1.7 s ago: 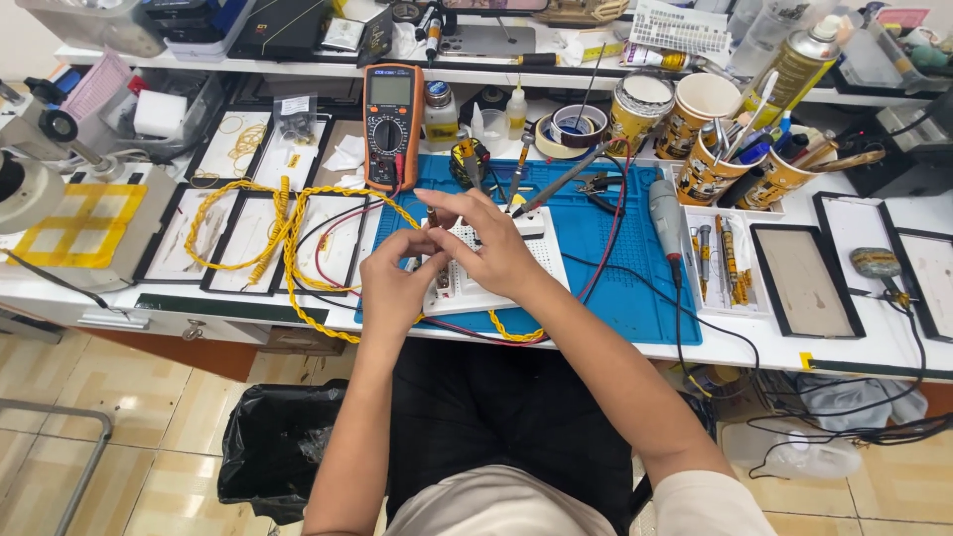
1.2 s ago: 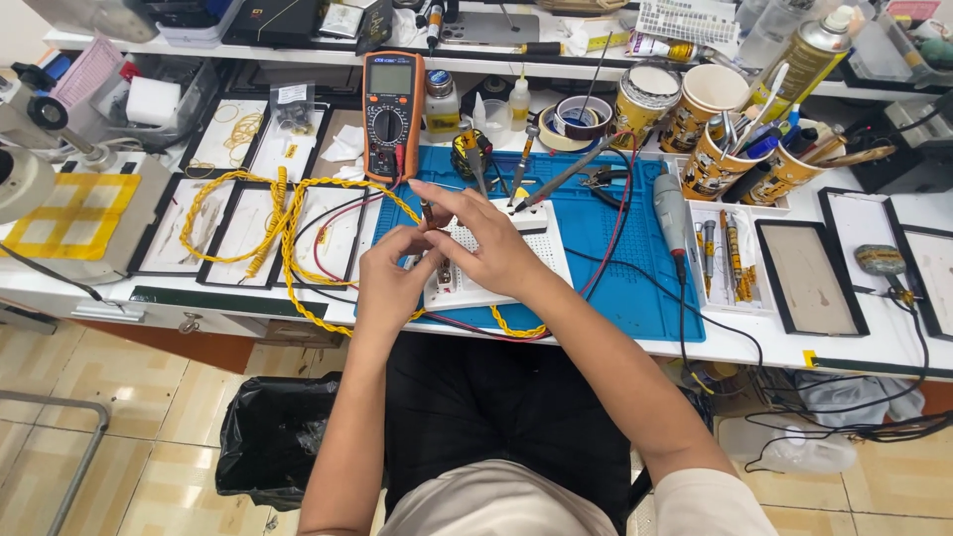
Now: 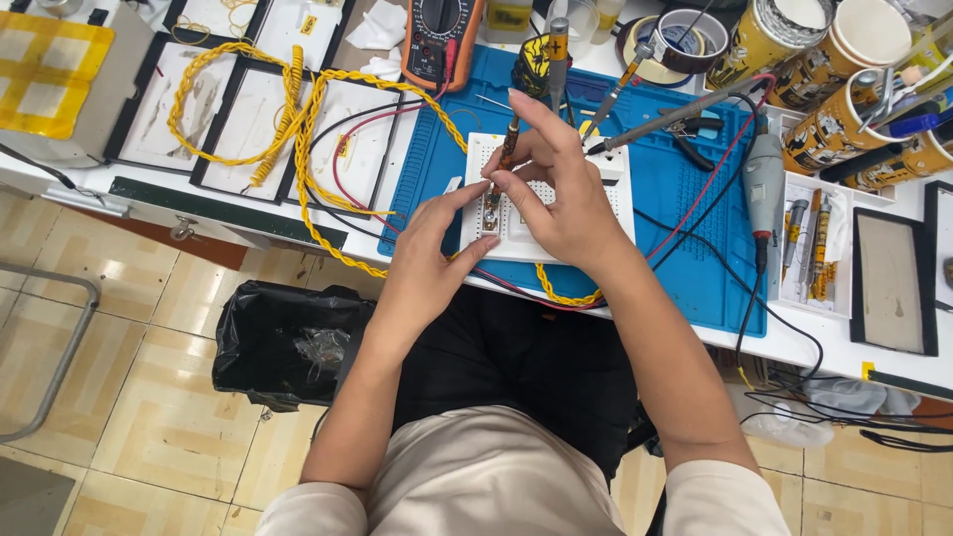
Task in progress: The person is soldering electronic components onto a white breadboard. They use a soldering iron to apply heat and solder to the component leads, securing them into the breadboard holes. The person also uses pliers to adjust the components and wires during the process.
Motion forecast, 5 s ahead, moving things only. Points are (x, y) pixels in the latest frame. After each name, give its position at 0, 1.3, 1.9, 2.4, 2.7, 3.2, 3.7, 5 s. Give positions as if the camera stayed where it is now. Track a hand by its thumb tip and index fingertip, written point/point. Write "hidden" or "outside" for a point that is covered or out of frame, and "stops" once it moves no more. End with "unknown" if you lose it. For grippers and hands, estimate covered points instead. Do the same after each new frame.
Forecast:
left hand: (494, 241)/(485, 185) (494, 242)/(479, 181) (494, 242)/(480, 185) (500, 194)/(500, 147) (497, 188)/(507, 163) (496, 182)/(499, 164) (498, 184)/(498, 172) (502, 182)/(494, 174)
right hand: (498, 176)/(517, 100) (508, 157)/(544, 74) (500, 165)/(527, 84) (499, 165)/(513, 92) (491, 171)/(507, 95) stops

